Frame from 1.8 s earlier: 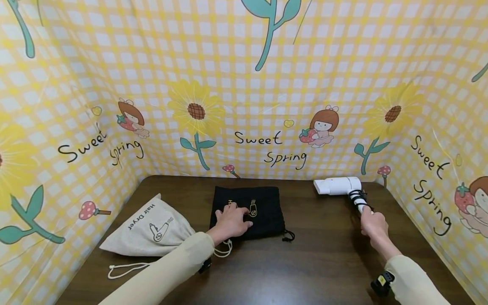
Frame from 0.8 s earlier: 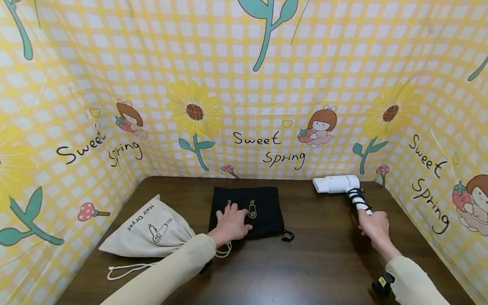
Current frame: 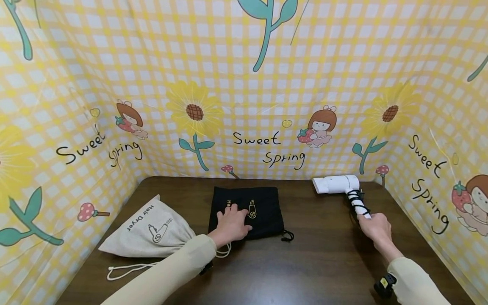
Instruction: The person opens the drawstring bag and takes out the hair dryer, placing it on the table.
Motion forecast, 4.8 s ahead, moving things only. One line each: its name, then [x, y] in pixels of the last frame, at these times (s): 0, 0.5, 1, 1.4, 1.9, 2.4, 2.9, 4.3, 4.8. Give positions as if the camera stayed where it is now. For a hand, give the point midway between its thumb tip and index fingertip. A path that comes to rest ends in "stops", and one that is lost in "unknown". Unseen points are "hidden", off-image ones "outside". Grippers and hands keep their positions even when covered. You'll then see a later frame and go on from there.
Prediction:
black drawstring bag: [247, 211] [247, 211] [247, 212] [250, 212] [256, 214] [263, 216] [269, 218] [290, 220] [302, 219]
left hand: [242, 218] [242, 219] [243, 219] [245, 220] [250, 221] [255, 224] [258, 226] [252, 232] [252, 233]

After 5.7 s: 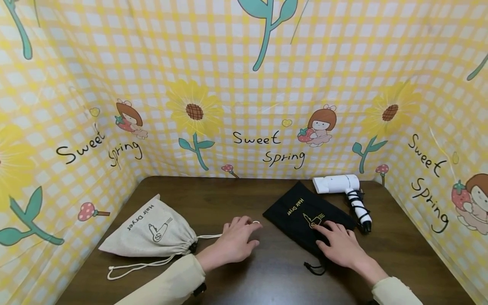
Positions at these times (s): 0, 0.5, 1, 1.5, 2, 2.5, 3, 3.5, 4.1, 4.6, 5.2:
left hand: [253, 234] [253, 234] [250, 235] [245, 236] [239, 235] [231, 235] [212, 237] [192, 233] [176, 237] [177, 239] [178, 240]
right hand: [304, 232] [305, 232] [302, 230] [290, 229] [287, 230] stops

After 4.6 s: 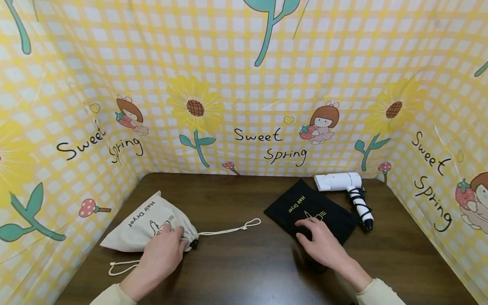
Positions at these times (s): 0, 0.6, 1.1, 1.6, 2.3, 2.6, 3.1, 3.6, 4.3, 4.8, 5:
beige drawstring bag: [152, 226] [153, 226] [158, 224] [168, 221] [180, 218] [184, 218] [192, 218] [196, 218] stops
left hand: [178, 237] [179, 238] [182, 238] [186, 239] [195, 241] [198, 241] [207, 241] [213, 241] [214, 241] [205, 251] [205, 251]
right hand: [287, 227] [285, 229] [284, 229] [284, 230] [280, 229] [278, 229] [273, 229] [268, 229] [256, 229] [247, 229] [243, 229]

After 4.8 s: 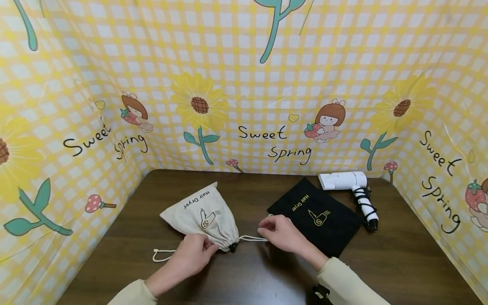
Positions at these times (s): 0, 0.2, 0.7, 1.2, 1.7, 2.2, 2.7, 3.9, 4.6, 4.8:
right hand: [250, 227] [246, 227] [234, 229] [227, 232] [227, 232] [229, 233] stops

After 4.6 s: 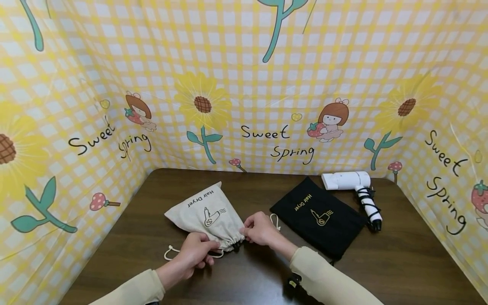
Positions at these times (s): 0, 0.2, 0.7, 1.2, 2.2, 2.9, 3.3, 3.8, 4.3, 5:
left hand: [211, 244] [210, 245] [207, 246] [206, 248] [204, 249] [203, 249] [203, 249] [202, 248] stops
right hand: [234, 231] [234, 231] [236, 230] [237, 230] [237, 229] [238, 228] [239, 228] stops

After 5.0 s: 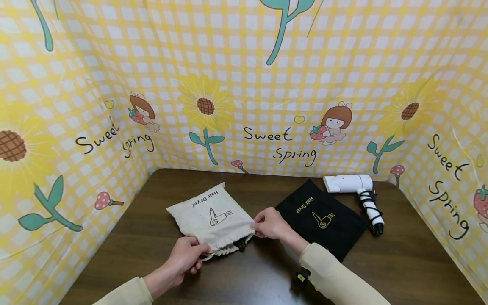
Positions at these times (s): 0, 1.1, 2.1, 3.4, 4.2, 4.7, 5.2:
right hand: [244, 226] [240, 230] [248, 225] [245, 224] [247, 224] [248, 230] [255, 229]

